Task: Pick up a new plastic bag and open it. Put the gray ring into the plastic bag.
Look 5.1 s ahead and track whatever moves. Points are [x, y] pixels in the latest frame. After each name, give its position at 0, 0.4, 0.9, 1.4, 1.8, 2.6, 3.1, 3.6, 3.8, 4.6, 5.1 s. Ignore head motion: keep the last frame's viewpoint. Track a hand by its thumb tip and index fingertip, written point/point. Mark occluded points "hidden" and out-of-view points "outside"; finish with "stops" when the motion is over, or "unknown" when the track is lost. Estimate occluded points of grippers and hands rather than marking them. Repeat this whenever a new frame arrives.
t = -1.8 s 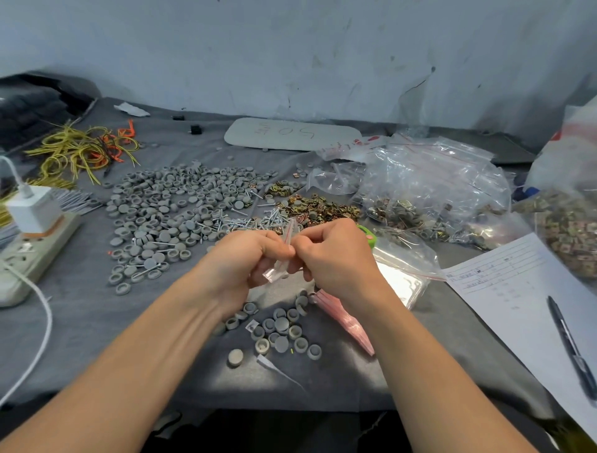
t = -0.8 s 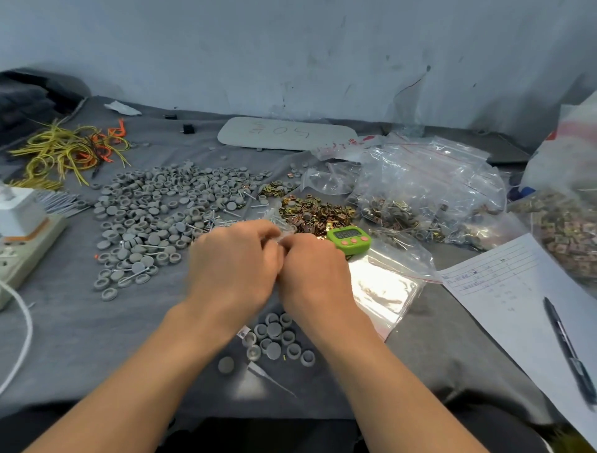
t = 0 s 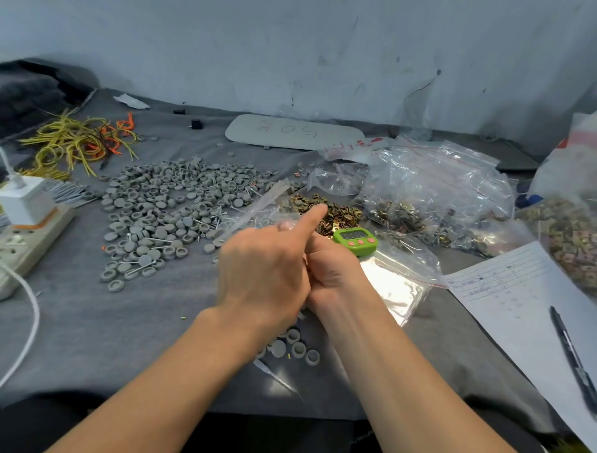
small clear zip bag: [257, 213] [249, 204] [250, 208] [208, 218] [245, 226] [211, 210] [207, 211] [209, 212] [225, 223] [258, 260] [255, 244]
bunch of gray plastic rings: [289, 346] [289, 346] [289, 346] [289, 346] [289, 346] [216, 325] [243, 320] [269, 315] [280, 309] stops
gray plastic ring: hidden hidden hidden hidden hidden hidden hidden hidden [303, 303] [271, 277] hidden
left hand: [285, 261]/[315, 217] [274, 258]/[296, 214] [298, 267]/[318, 211] [266, 258]/[295, 203] [238, 237]/[243, 197] [210, 224]/[203, 184] [207, 224]/[200, 185] [210, 221]/[203, 185] [224, 230]/[220, 196] [274, 286]/[284, 245] [253, 266]/[271, 222]
right hand: [266, 234]/[276, 230] [270, 230]/[266, 240] [283, 229]/[258, 225] [269, 253]/[259, 238] [291, 272]/[291, 260] [208, 338]/[214, 284] [272, 243]/[262, 225] [305, 321]/[286, 299] [306, 305]/[292, 302] [262, 257]/[246, 258] [267, 283]/[262, 250]

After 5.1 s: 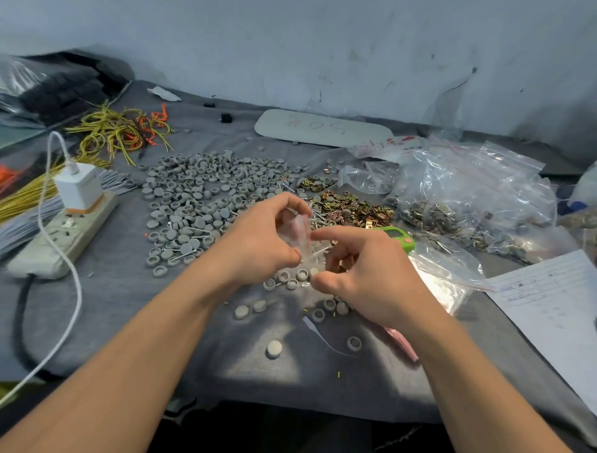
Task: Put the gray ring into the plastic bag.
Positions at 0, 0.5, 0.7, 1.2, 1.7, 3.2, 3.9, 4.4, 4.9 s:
small clear zip bag: [297, 238] [294, 238] [277, 222] [296, 232] [318, 247] [306, 237] [293, 228] [293, 231] [269, 206]
gray plastic ring: hidden hidden [331, 304] [329, 287] [316, 249] hidden hidden hidden hidden
silver nail: hidden hidden hidden hidden hidden [332, 228] [319, 216] [300, 217] hidden
left hand: [294, 259]/[314, 217] [314, 266]/[336, 228] [299, 237]/[302, 215] [297, 261]/[300, 217] [329, 271]/[326, 227] [318, 263]/[317, 227] [299, 250]/[298, 213] [314, 252]/[306, 218] [290, 231]/[284, 196]
right hand: [309, 277]/[305, 244] [320, 227]/[315, 215] [340, 241]/[322, 227] [326, 287]/[324, 287] [331, 233]/[317, 224] [334, 215]/[326, 216] [322, 218]/[319, 213] [307, 224]/[299, 211] [310, 280]/[292, 276]

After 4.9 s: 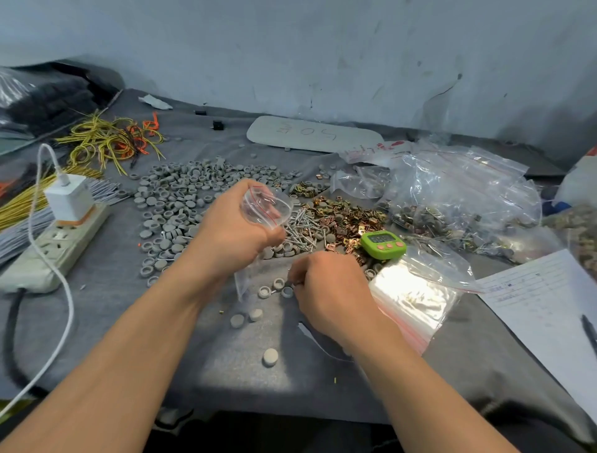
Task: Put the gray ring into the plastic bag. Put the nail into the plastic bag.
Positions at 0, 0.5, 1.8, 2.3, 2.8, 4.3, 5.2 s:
small clear zip bag: [262, 215] [285, 246] [266, 234] [278, 236] [248, 226] [301, 213] [269, 246]
silver nail: hidden hidden [298, 261] [299, 224] hidden hidden hidden
left hand: [283, 238]/[276, 205] [287, 260]/[293, 231] [274, 246]/[270, 219] [288, 253]/[287, 221] [281, 221]/[262, 205] [297, 243]/[283, 209] [258, 268]/[272, 216]
right hand: [304, 286]/[286, 283] [291, 240]/[286, 235] [282, 259]/[291, 265] [307, 216]/[299, 223] [263, 265]/[252, 237] [304, 260]/[296, 224] [307, 257]/[295, 254]

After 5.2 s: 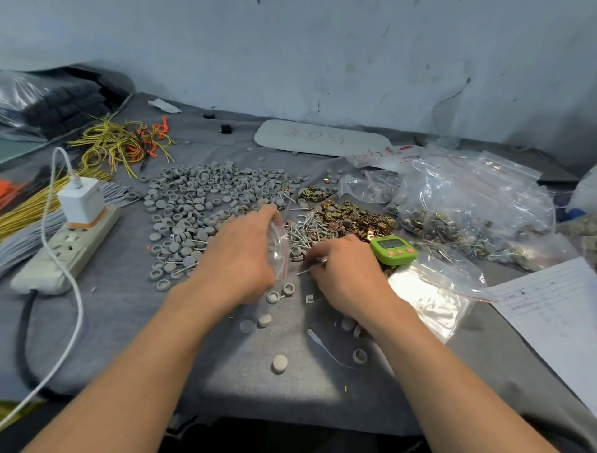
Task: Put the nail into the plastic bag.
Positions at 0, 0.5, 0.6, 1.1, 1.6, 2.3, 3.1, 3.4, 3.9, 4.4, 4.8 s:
small clear zip bag: [278, 250] [291, 246] [295, 248] [289, 242] [265, 223] [274, 230] [280, 235] [280, 235] [287, 243] [271, 228] [254, 215]
silver nail: [306, 271] [325, 232] [319, 232] [295, 224] hidden hidden hidden hidden hidden hidden hidden
left hand: [267, 273]/[281, 221] [304, 276]/[297, 220] [308, 278]/[301, 220] [307, 270]/[306, 227] [278, 253]/[278, 211] [286, 259]/[288, 215] [288, 263]/[293, 221] [289, 263]/[294, 222] [291, 267]/[293, 224] [287, 253]/[285, 214] [276, 230]/[269, 197]
right hand: [316, 262]/[304, 258] [328, 225]/[323, 229] [322, 231]/[317, 231] [304, 232]/[293, 221] [343, 266]/[320, 262] [341, 264]/[337, 267] [339, 262]/[337, 269] [335, 259]/[331, 263] [312, 231]/[309, 231] [343, 220]/[327, 218] [314, 248]/[317, 248]

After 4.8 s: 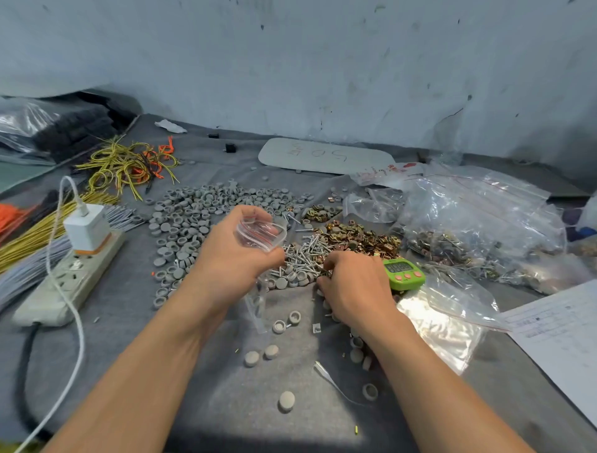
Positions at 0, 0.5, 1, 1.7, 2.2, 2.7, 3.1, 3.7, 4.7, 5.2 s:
small clear zip bag: [259, 243] [282, 257] [285, 266] [255, 250] [264, 253] [266, 260] [295, 278] [270, 256] [299, 275] [269, 247]
brass metal clip: hidden hidden hidden hidden hidden hidden hidden [376, 278] [321, 269] hidden
left hand: [281, 258]/[274, 224] [293, 274]/[286, 235] [303, 281]/[291, 246] [278, 269]/[264, 233] [282, 272]/[272, 237] [282, 278]/[273, 242] [294, 300]/[297, 249] [289, 279]/[271, 223] [301, 295]/[309, 233] [290, 267]/[270, 214]
right hand: [320, 273]/[323, 272] [331, 241]/[322, 228] [333, 239]/[325, 230] [349, 311]/[340, 307] [354, 305]/[336, 304] [335, 302]/[349, 298] [306, 261]/[301, 264] [377, 273]/[372, 277] [316, 270]/[313, 274] [330, 260]/[330, 263]

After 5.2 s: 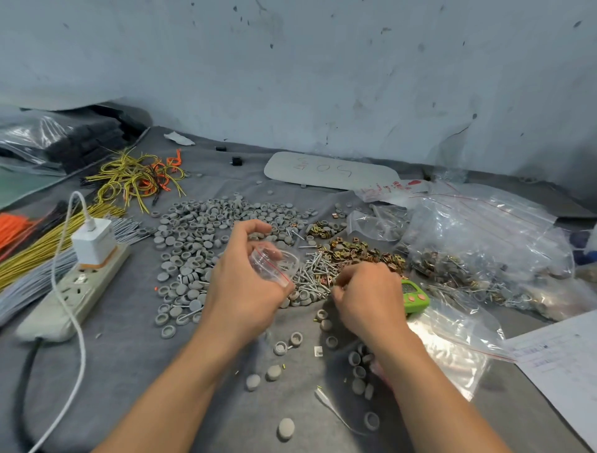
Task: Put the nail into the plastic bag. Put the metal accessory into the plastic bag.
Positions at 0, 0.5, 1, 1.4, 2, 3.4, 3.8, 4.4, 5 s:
small clear zip bag: [272, 267] [272, 270] [299, 283] [286, 278] [290, 281] [290, 285] [268, 270] [271, 273] [273, 275]
brass metal clip: hidden hidden hidden [367, 300] [349, 297] [310, 344] [307, 350] [311, 319] [316, 317]
left hand: [293, 287]/[275, 234] [286, 287]/[271, 233] [310, 310]/[305, 256] [312, 282]/[287, 275] [314, 290]/[290, 282] [299, 296]/[287, 277] [284, 280]/[269, 263] [286, 286]/[273, 270] [287, 285]/[273, 271]
right hand: [333, 279]/[333, 283] [337, 259]/[332, 260] [321, 266]/[319, 260] [375, 298]/[362, 301] [355, 291]/[350, 297] [339, 301]/[333, 296] [305, 351]/[307, 347] [310, 329]/[315, 322] [317, 329]/[303, 319]

